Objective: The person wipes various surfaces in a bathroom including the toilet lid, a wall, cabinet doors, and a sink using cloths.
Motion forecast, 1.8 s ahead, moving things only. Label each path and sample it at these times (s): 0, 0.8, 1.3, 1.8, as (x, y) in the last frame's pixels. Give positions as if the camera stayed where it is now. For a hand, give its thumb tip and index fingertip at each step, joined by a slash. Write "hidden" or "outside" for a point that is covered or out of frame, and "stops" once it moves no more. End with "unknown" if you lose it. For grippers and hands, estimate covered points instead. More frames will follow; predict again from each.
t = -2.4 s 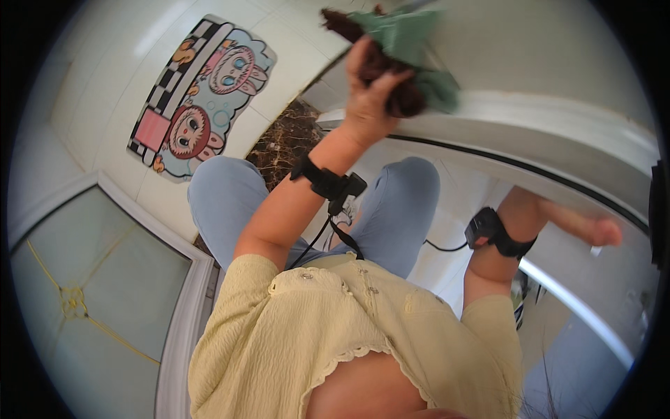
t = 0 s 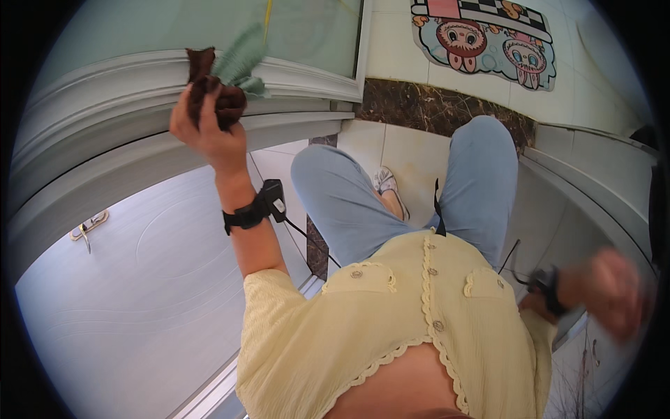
dark brown cloth: (218, 98) (201, 128) (199, 104) (199, 101)
green cloth: (241, 61) (234, 80) (244, 73) (304, 54)
left hand: (225, 106)/(225, 80) (207, 109)/(187, 112) (210, 94)/(206, 93) (225, 87)/(200, 87)
right hand: (616, 204)/(636, 195) (241, 61)/(247, 35) (245, 81)/(249, 46) (299, 46)/(311, 32)

